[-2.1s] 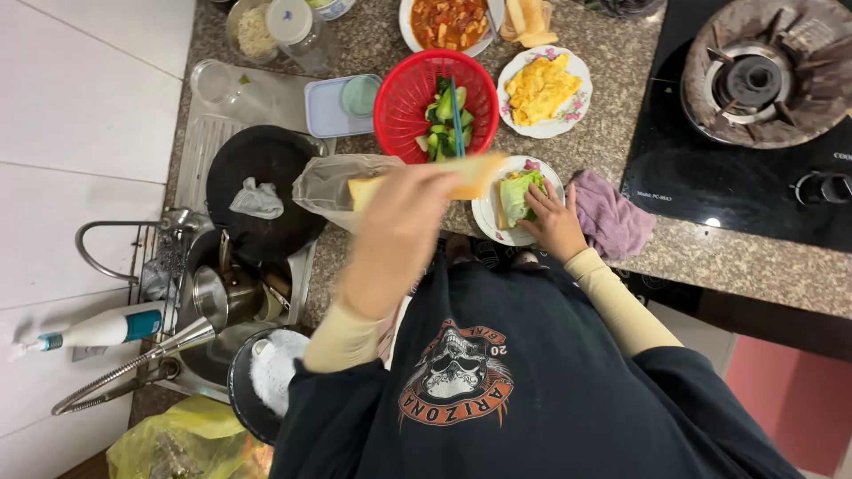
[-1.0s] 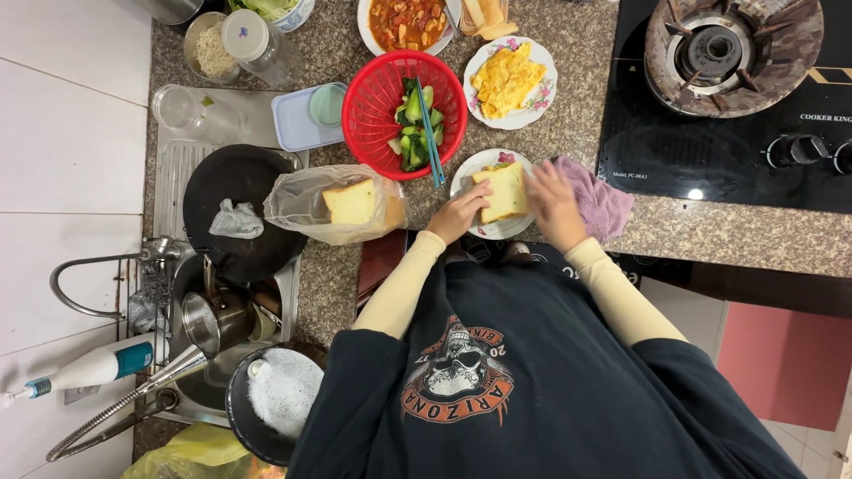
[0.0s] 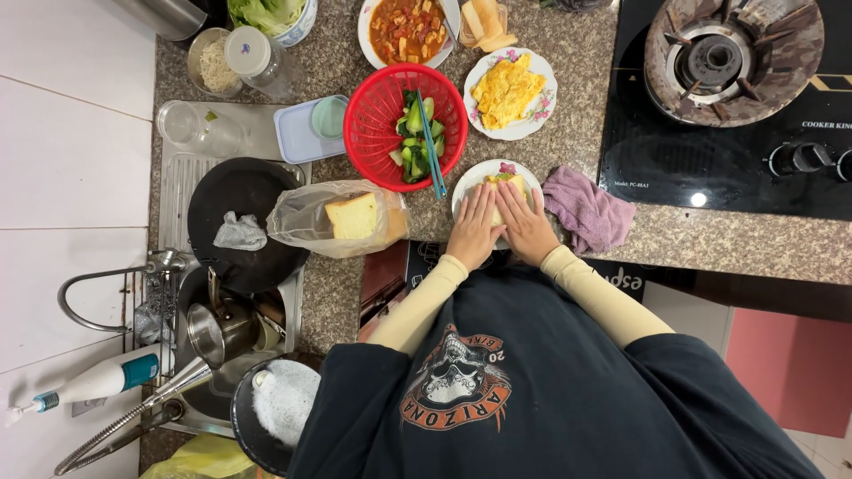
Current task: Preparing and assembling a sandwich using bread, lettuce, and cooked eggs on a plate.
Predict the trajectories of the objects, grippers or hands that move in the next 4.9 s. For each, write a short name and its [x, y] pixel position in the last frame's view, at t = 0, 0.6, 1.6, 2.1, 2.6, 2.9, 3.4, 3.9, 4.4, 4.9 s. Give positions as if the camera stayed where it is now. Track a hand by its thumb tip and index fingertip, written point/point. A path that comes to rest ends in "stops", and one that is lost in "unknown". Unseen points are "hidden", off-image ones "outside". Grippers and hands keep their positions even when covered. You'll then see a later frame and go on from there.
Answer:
egg and lettuce sandwich: [501, 200] [502, 202] [505, 198] [505, 198] [503, 202] [502, 202] [508, 184] [534, 226] [536, 217] [535, 211]
left hand: [504, 226]/[490, 189] [495, 210]/[473, 183] [499, 213]/[498, 181] [492, 214]/[495, 185] [496, 204]/[476, 195] [499, 199]/[492, 193] [501, 190]/[494, 168] [510, 229]/[517, 195] [530, 247]/[529, 179] [520, 229]/[514, 188]
right hand: [498, 231]/[497, 191] [539, 199]/[543, 186] [502, 218]/[499, 185] [499, 216]/[499, 186] [504, 206]/[525, 192] [502, 198]/[519, 194] [508, 191]/[532, 155] [530, 226]/[534, 193] [533, 225]/[544, 191] [538, 255]/[532, 192]

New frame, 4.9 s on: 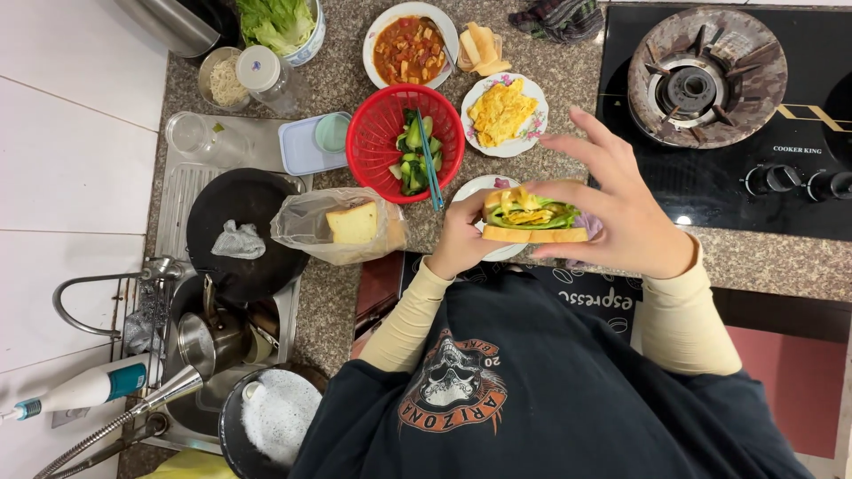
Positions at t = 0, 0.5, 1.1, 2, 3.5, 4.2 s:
egg and lettuce sandwich: [532, 216] [527, 209] [520, 210] [508, 201] [495, 213] [506, 229]
left hand: [518, 235]/[512, 197] [515, 231]/[507, 189] [511, 228]/[505, 187] [505, 219]/[495, 183] [504, 236]/[497, 202] [505, 250]/[503, 207]
right hand: [535, 255]/[531, 194] [527, 244]/[532, 209] [523, 248]/[509, 213] [505, 236]/[514, 198] [530, 254]/[523, 218] [528, 256]/[544, 218]

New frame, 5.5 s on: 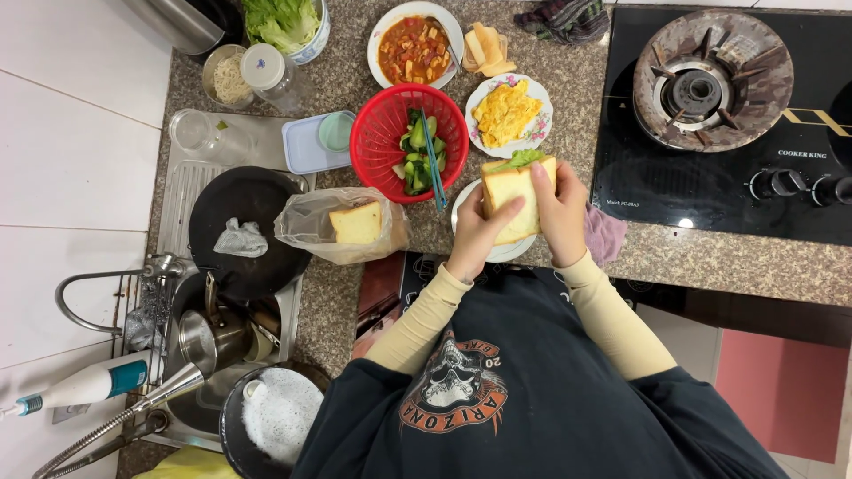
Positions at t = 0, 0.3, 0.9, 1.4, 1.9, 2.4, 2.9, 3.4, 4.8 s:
egg and lettuce sandwich: [516, 197] [505, 180] [510, 157] [515, 180] [505, 199] [492, 207] [493, 206] [493, 206] [501, 206]
left hand: [519, 202]/[512, 180] [494, 177]/[502, 167] [483, 155]/[495, 139] [513, 186]/[500, 143] [500, 193]/[500, 185] [483, 209]/[457, 189] [499, 223]/[487, 186] [499, 223]/[489, 187] [487, 203]/[486, 196]
right hand: [537, 167]/[532, 172] [553, 168]/[554, 143] [506, 211]/[567, 130] [535, 199]/[545, 148] [514, 183]/[517, 185] [507, 201]/[525, 189] [492, 224]/[493, 186] [493, 224]/[494, 188] [507, 198]/[510, 203]

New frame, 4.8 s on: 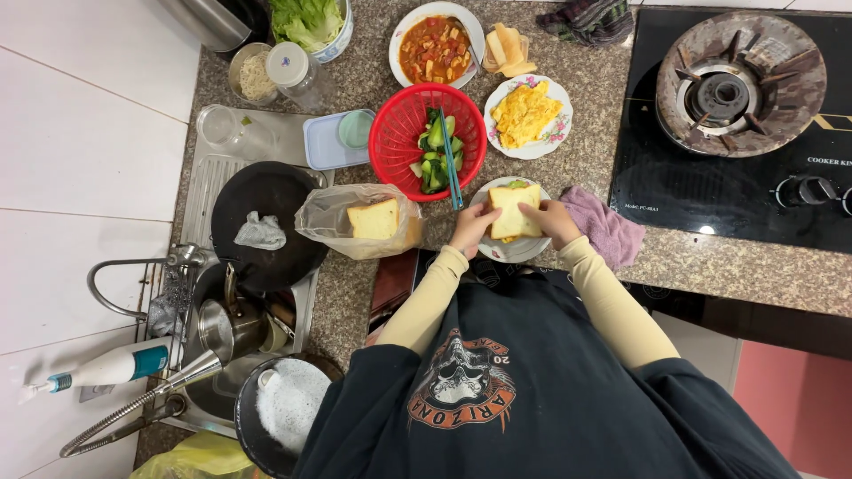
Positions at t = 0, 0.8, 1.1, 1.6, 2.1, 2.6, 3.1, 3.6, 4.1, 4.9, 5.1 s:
egg and lettuce sandwich: [514, 213] [521, 210] [525, 213] [532, 214] [536, 212] [556, 198] [570, 205] [564, 206] [600, 202] [688, 186] [697, 141]
clear jar with white lid: [298, 76] [298, 76] [298, 76] [298, 76] [298, 76] [298, 76] [303, 60] [298, 55] [518, 44] [625, 100] [620, 106]
left hand: [500, 209]/[499, 202] [512, 212]/[505, 195] [518, 215]/[513, 201] [525, 216]/[524, 207] [527, 215]/[522, 201] [512, 267]/[529, 244] [327, 60]/[282, 20] [310, 49]/[269, 16] [517, 63]/outside [627, 129]/[642, 61] [622, 133]/[635, 69]
right hand: [521, 205]/[523, 210] [531, 208]/[525, 199] [533, 211]/[528, 203] [540, 212]/[533, 201] [546, 209]/[538, 198] [564, 196]/[559, 183] [581, 205]/[577, 192] [572, 207]/[571, 192] [611, 206]/[610, 188] [699, 189]/[696, 171] [707, 143]/[701, 130]

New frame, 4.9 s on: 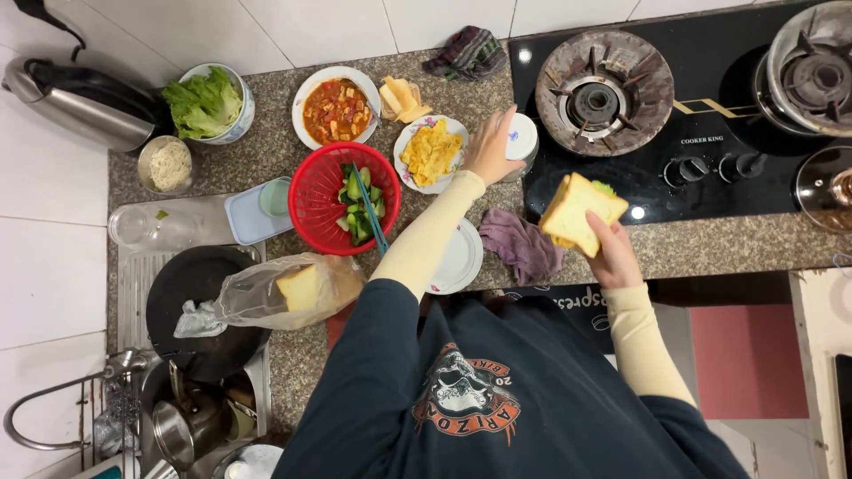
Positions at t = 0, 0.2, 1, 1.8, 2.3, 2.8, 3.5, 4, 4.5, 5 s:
egg and lettuce sandwich: [582, 216] [575, 176] [512, 149] [532, 135] stops
clear jar with white lid: [513, 144] [510, 150] [506, 186] [516, 167] stops
slice of white bread: [301, 287] [301, 287] [301, 287] [301, 287] [325, 303] [325, 291] [295, 299] [380, 213] [474, 245] [457, 250]
left hand: [522, 168]/[515, 109] [519, 173]/[511, 117] [511, 190]/[486, 140] [469, 209]/[467, 177] [303, 319]/[298, 313] [320, 325]/[291, 303] [254, 320]/[235, 305] [402, 291]/[367, 238] [463, 248]/[467, 242] [441, 259]/[435, 243]
right hand: [593, 215]/[588, 196] [585, 174]/[580, 161] [517, 142]/[516, 142] [543, 128]/[562, 108] [314, 314]/[299, 315] [332, 315]/[313, 281] [301, 328]/[241, 288] [358, 260]/[358, 164] [488, 245]/[489, 226] [479, 255]/[473, 242]

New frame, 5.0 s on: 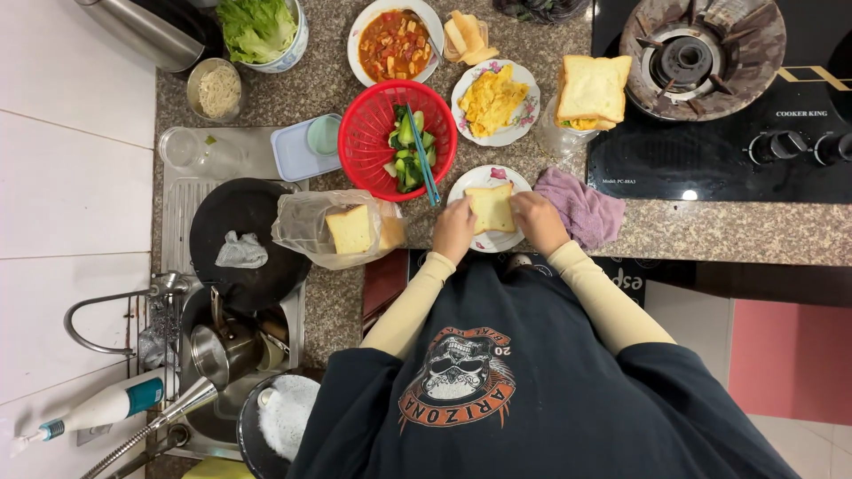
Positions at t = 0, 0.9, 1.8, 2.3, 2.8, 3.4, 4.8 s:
bowl of lettuce: [264, 31] [264, 31] [264, 31] [264, 31] [255, 8] [272, 34] [304, 74]
left hand: [474, 215]/[470, 197] [478, 213]/[478, 205] [481, 214]/[483, 205] [207, 43]/[203, 34] [291, 49]/[292, 41] [310, 85]/[307, 61] [335, 100]/[319, 77]
right hand: [515, 215]/[511, 201] [520, 100]/[533, 93] [453, 126]/[448, 114] [347, 145]/[334, 130] [360, 145]/[348, 129] [359, 137]/[347, 122] [345, 86]/[342, 84]

